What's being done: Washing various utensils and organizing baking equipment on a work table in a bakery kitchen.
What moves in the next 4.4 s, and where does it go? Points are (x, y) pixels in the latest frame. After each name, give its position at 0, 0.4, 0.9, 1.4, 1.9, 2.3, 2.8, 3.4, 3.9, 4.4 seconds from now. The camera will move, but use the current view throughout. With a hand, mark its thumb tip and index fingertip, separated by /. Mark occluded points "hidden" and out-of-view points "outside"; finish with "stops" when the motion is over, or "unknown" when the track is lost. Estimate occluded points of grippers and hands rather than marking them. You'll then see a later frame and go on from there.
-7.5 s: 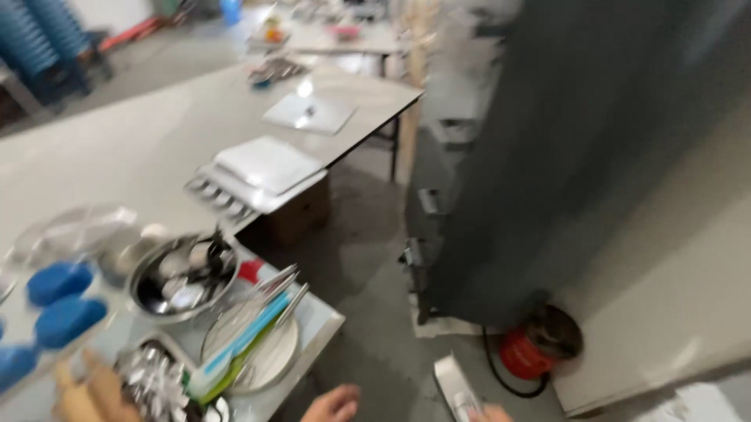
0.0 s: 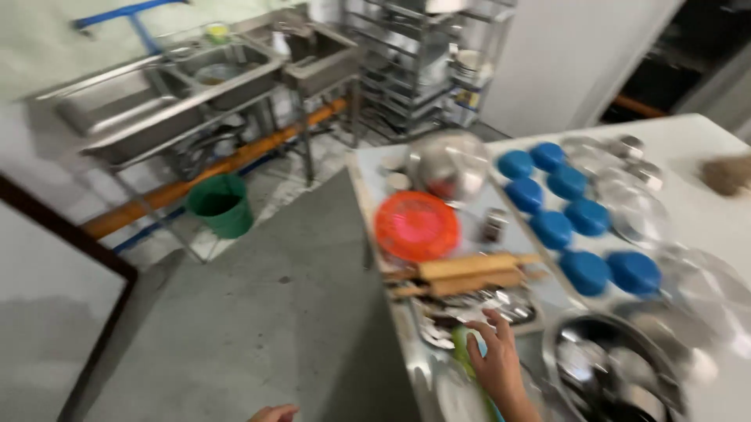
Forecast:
left hand: (297, 416)/(303, 404) (181, 388)/(185, 374) unknown
right hand: (470, 339)/(469, 328) (331, 302)/(330, 290) (313, 228)/(313, 221) (203, 113)/(200, 105) (293, 126)/(295, 125) (273, 67)/(272, 66) (252, 74)/(245, 68) (257, 85)/(257, 84) (247, 62)/(248, 65) (228, 74)/(226, 73)

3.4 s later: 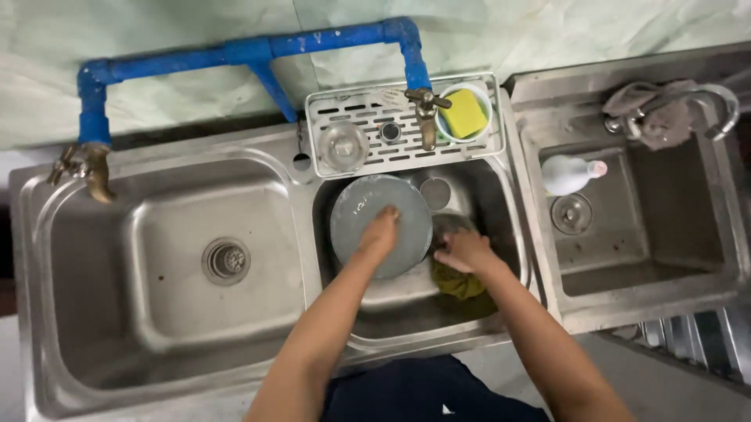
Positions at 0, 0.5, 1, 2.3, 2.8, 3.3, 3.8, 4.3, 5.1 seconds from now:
round metal cake pan: (380, 225) (380, 225) (380, 225) (380, 225) (387, 234) (390, 256) (443, 293) (469, 215) (363, 269)
left hand: (393, 218)/(394, 213) (381, 219)/(374, 217) (380, 217)/(379, 217) (336, 229)/(330, 213) (350, 237)/(338, 207) (353, 217)/(360, 209) (411, 244)/(415, 244) (398, 222)/(417, 223) (297, 282)/(305, 269)
right hand: (441, 259)/(447, 235) (453, 232)/(452, 225) (402, 226)/(401, 211) (350, 279)/(347, 269) (411, 286)/(416, 283) (394, 309)/(403, 306) (437, 301)/(441, 302) (526, 193)/(508, 190) (448, 119)/(456, 93)

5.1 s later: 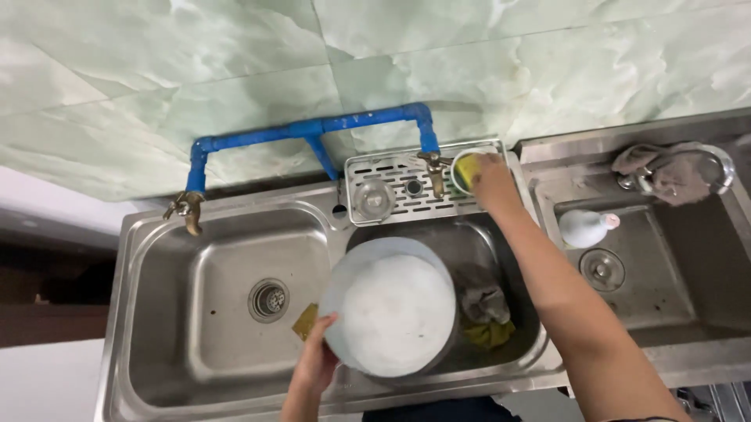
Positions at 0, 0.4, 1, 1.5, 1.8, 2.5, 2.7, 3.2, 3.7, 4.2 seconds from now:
round metal cake pan: (390, 307) (360, 290) (383, 275) (361, 279) (359, 284) (418, 309) (425, 305) (419, 311) stops
yellow sponge: (468, 171) (460, 172) (395, 239) (368, 235) (389, 269) (435, 345) (448, 337) stops
left hand: (331, 316)/(339, 307) (309, 310)/(295, 295) (345, 276)/(326, 254) (316, 282)/(299, 252) (317, 281)/(299, 252) (386, 284)/(373, 262) (382, 281)/(377, 269) (439, 218)/(441, 216) (456, 200)/(446, 204) (475, 166)/(463, 140)
right hand: (466, 178)/(471, 157) (461, 180)/(461, 170) (403, 235)/(405, 227) (375, 260)/(367, 250) (347, 262)/(334, 246) (439, 342)/(435, 334) (450, 228)/(454, 211) (427, 155)/(420, 146) (436, 165)/(411, 152) (399, 216)/(392, 210)

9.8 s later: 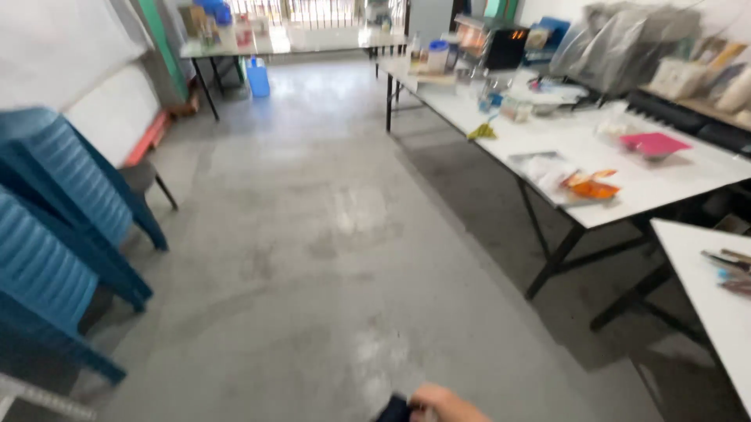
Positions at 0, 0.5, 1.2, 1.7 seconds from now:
right hand: (422, 412)/(422, 406) (455, 264)/(453, 274) (415, 167)/(415, 171) (433, 72)/(432, 75)

